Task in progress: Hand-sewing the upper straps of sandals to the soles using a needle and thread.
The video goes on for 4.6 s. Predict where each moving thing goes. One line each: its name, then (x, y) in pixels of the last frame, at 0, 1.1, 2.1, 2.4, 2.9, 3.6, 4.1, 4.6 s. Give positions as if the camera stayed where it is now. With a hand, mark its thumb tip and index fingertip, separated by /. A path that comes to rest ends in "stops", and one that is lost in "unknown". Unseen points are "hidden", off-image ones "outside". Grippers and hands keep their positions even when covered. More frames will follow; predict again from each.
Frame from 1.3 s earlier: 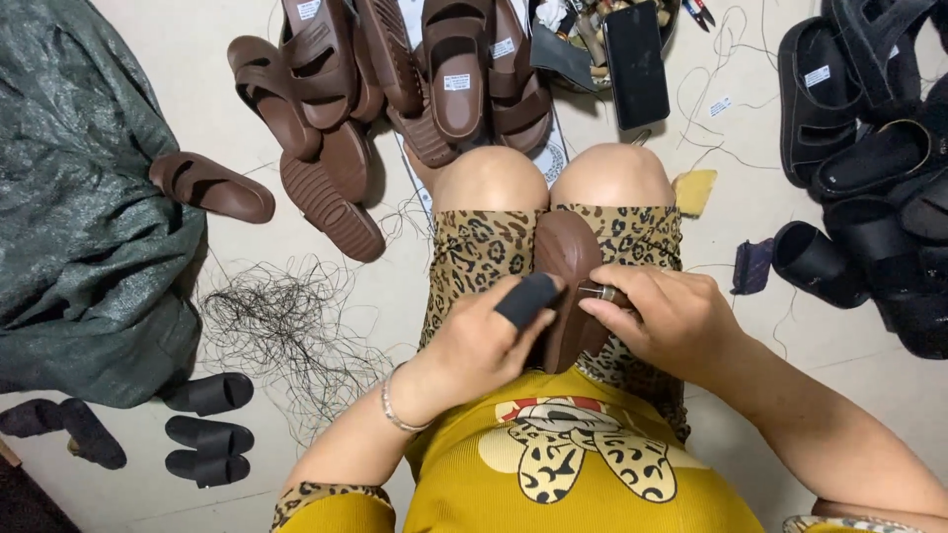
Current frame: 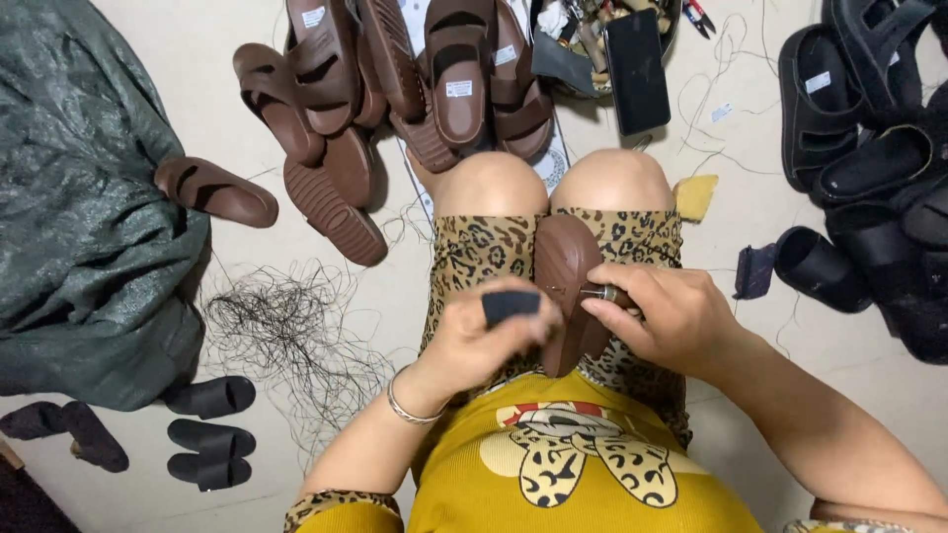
metal sewing awl: (609, 293) (699, 288) (655, 296) (653, 322) hidden hidden hidden hidden
thin sewing thread: hidden (618, 285) (584, 297) (587, 311) (597, 294) (577, 291) (504, 196) (537, 322)
left hand: (548, 328)/(558, 314) (591, 307)/(580, 304) (576, 297)/(570, 308) (566, 289)/(564, 290) (512, 323)/(498, 341) (535, 240)/(563, 221) (442, 36)/(474, 49) (337, 170)/(342, 190)
right hand: (590, 302)/(595, 272) (666, 301)/(653, 297) (619, 314)/(606, 300) (623, 318)/(614, 312) (645, 283)/(639, 289) (607, 323)/(600, 276) (637, 279)/(616, 319) (732, 166)/(724, 166)

